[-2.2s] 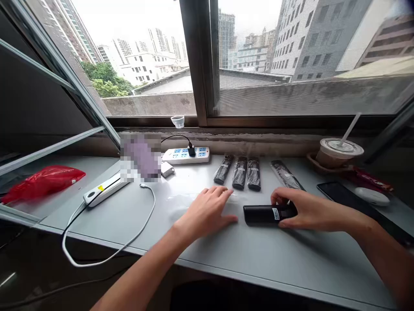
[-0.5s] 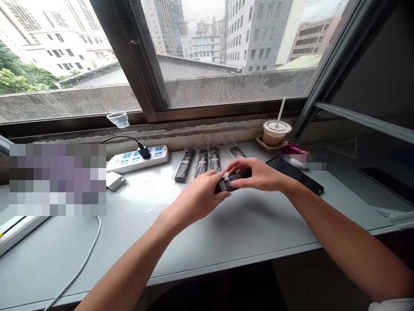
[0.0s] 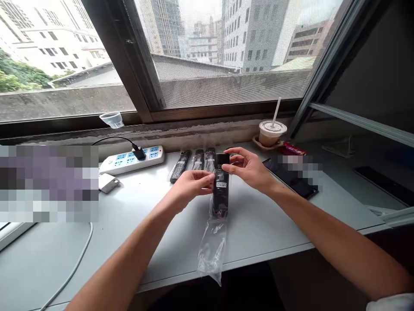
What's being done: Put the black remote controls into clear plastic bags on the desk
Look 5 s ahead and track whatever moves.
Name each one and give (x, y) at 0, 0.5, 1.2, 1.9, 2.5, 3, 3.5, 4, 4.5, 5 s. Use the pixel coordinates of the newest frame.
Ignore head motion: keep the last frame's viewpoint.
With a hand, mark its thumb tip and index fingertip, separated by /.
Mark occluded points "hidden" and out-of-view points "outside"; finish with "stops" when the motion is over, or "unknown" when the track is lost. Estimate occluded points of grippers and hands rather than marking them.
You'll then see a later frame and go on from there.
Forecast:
black remote control: (221, 185) (207, 220) (213, 215) (229, 173) (223, 159) stops
clear plastic bag: (214, 232) (207, 217) (213, 212) (229, 171) (223, 157) stops
black remote control: (210, 161) (210, 161) (210, 161) (210, 161) (210, 161) (206, 172) (197, 178) (199, 179) (198, 179) (213, 163)
clear plastic bag: (210, 159) (210, 159) (210, 159) (210, 159) (210, 159) (206, 172) (215, 168) (211, 174) (203, 176) (191, 171)
left hand: (222, 175)/(218, 182) (216, 168)/(213, 174) (212, 177)/(210, 180) (226, 154)/(222, 150) (219, 161)/(215, 159) (217, 165)/(211, 155) (212, 185)/(212, 163) (224, 193)/(218, 164) (203, 190)/(197, 176) (180, 181)/(181, 169)
right hand: (223, 168)/(224, 156) (218, 177)/(222, 177) (224, 174)/(214, 178) (233, 156)/(233, 148) (229, 163)/(227, 160) (228, 163)/(228, 161) (230, 164)/(226, 150) (215, 183)/(214, 173) (224, 165)/(220, 163) (239, 149)/(238, 147)

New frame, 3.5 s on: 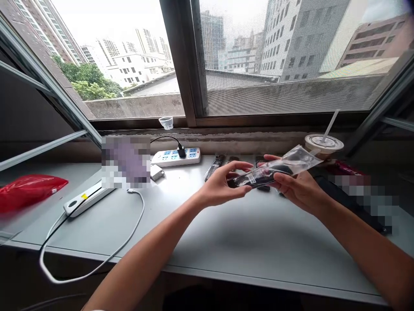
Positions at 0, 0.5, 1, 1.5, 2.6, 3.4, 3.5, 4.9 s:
black remote control: (260, 176) (262, 177) (253, 178) (263, 166) hidden (263, 182) (263, 182) (237, 171)
clear plastic bag: (275, 170) (265, 176) (249, 178) (234, 171) (235, 187) (246, 191) stops
left hand: (253, 189)/(253, 168) (264, 200)/(259, 170) (239, 193)/(234, 177) (218, 179)/(218, 169) (219, 193)/(224, 182) (239, 187)/(252, 177) (239, 189)/(252, 177) (219, 178)/(223, 168)
right hand: (272, 172)/(267, 157) (255, 188)/(252, 178) (264, 172)/(258, 170) (282, 158)/(281, 156) unknown

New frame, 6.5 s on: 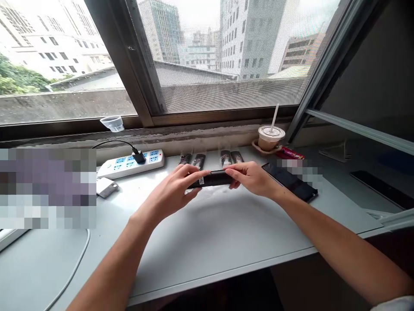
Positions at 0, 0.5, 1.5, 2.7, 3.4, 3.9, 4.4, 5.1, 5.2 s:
black remote control: (211, 180) (215, 180) (218, 166) (228, 169) (223, 190) (217, 240) (217, 227) (218, 215) (217, 210)
clear plastic bag: (207, 194) (207, 194) (207, 194) (196, 228) (222, 237) (216, 235) (217, 223) (218, 213) (216, 209)
left hand: (197, 186)/(210, 172) (204, 190)/(219, 175) (208, 180)/(216, 167) (221, 197)/(220, 178) (218, 181)/(215, 187) (217, 176)/(213, 182) (214, 177)/(211, 173) (222, 189)/(212, 181) (220, 185)/(212, 177)
right hand: (227, 171)/(224, 176) (227, 166)/(228, 174) (228, 164)/(225, 167) (227, 178)/(245, 144) (226, 178)/(222, 161) (223, 183)/(228, 180) (222, 187)/(211, 176) (220, 191)/(219, 186) (221, 184)/(219, 177)

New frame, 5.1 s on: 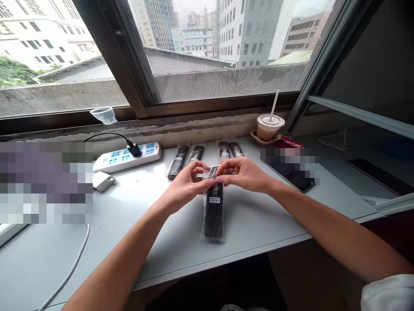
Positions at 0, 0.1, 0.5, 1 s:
black remote control: (214, 206) (212, 201) (215, 166) (211, 159)
clear plastic bag: (213, 204) (212, 200) (215, 164) (211, 158)
left hand: (218, 180)/(209, 172) (216, 177)/(208, 169) (211, 151)/(210, 148) (203, 145)/(205, 144)
right hand: (216, 182)/(216, 177) (217, 175)/(215, 169) (232, 148)/(229, 149) (229, 154)/(226, 154)

